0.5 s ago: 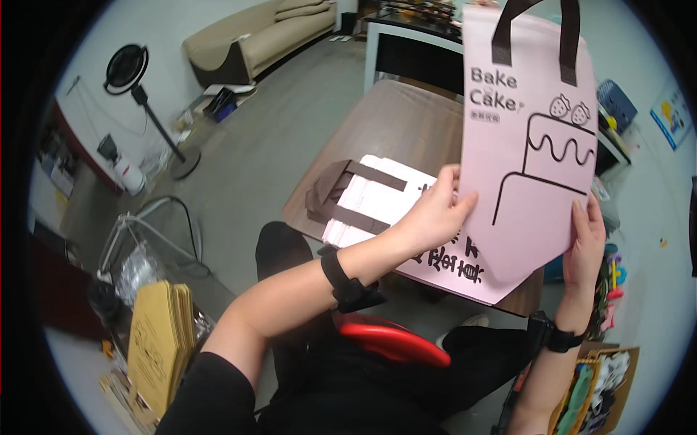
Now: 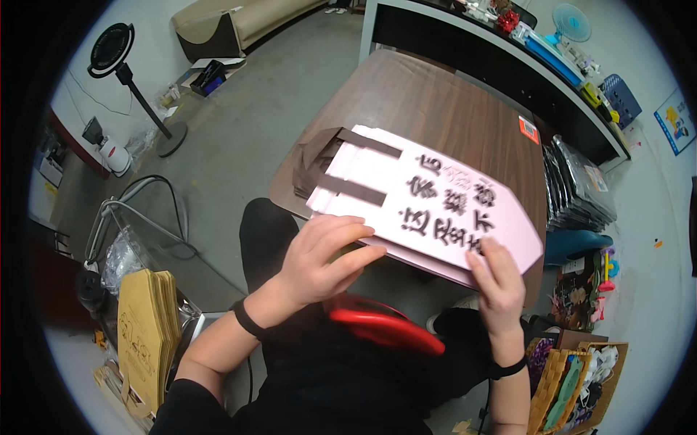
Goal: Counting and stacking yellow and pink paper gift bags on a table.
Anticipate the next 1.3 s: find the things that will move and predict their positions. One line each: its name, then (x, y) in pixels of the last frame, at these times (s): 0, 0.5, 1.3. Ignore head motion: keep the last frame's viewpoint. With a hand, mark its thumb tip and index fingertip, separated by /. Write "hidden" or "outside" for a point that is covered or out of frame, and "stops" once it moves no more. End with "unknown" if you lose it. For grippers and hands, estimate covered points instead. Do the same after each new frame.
pink Bake Cake gift bag: (427, 202) (425, 214) (407, 228)
stack of pink gift bags: (412, 239) (412, 239) (418, 223)
left hand: (356, 237)/(363, 206) (345, 251)/(364, 230) (341, 177)/(362, 142)
right hand: (476, 269)/(465, 251) (457, 298)/(443, 271) (465, 239)/(483, 214)

